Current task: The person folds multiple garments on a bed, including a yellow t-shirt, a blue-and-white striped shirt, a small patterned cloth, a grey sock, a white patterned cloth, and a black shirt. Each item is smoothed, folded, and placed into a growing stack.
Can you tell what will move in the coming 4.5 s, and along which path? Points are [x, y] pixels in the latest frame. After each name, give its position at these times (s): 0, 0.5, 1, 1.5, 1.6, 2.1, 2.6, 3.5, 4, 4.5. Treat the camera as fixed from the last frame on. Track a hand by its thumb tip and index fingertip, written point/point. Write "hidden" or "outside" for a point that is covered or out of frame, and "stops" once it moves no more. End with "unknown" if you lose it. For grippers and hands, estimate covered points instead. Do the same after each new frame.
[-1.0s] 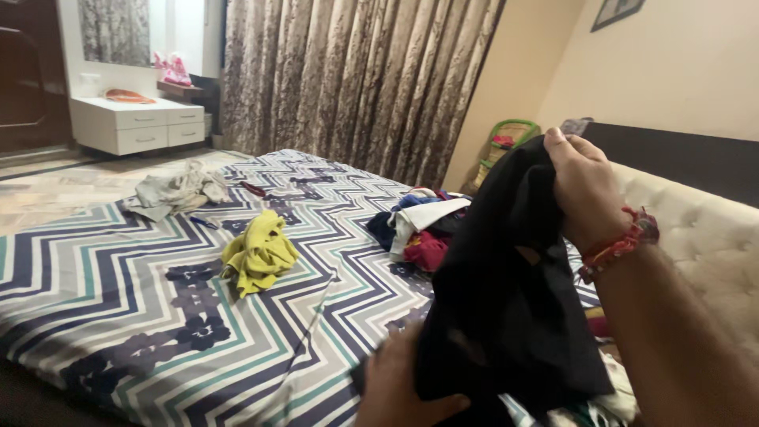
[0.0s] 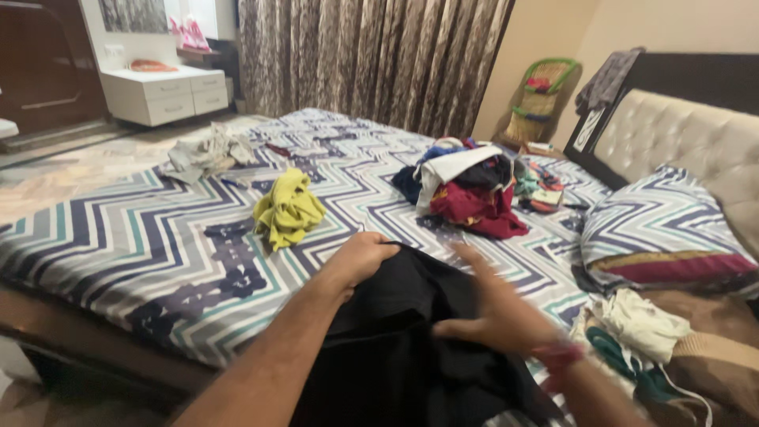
black shirt: [409, 344] [430, 339] [400, 331] [418, 293] [417, 282] [422, 279] [441, 319] [423, 325] [456, 268] [420, 317]
left hand: [394, 251]/[394, 256] [438, 298]/[414, 253] [370, 211]/[374, 202] [295, 150]/[294, 145] [292, 140]/[291, 132] [302, 90]/[297, 94] [297, 157]/[298, 160] [311, 162]/[309, 160] [393, 148]/[378, 103] [381, 290]/[369, 265]
right hand: [450, 326]/[456, 254] [443, 223]/[458, 211] [477, 319]/[479, 299] [584, 251]/[578, 242] [595, 244]/[592, 237] [654, 241]/[649, 240] [615, 265]/[621, 256] [637, 269]/[635, 264] [560, 184]/[561, 169] [475, 319]/[480, 296]

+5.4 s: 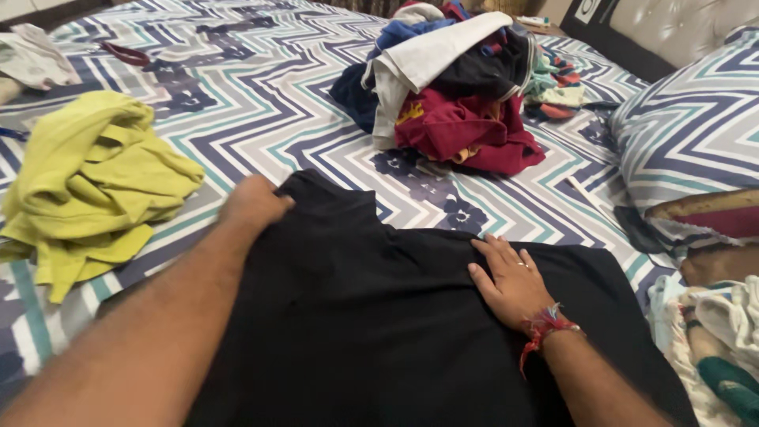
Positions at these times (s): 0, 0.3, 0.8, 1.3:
black shirt: [385, 326] [374, 325] [390, 341] [391, 340]
left hand: [294, 201]/[270, 194] [274, 181]/[243, 159] [372, 277]/[351, 237] [373, 278]/[354, 238]
right hand: [476, 269]/[479, 242] [465, 249]/[482, 221] [436, 301]/[441, 262] [557, 300]/[579, 279]

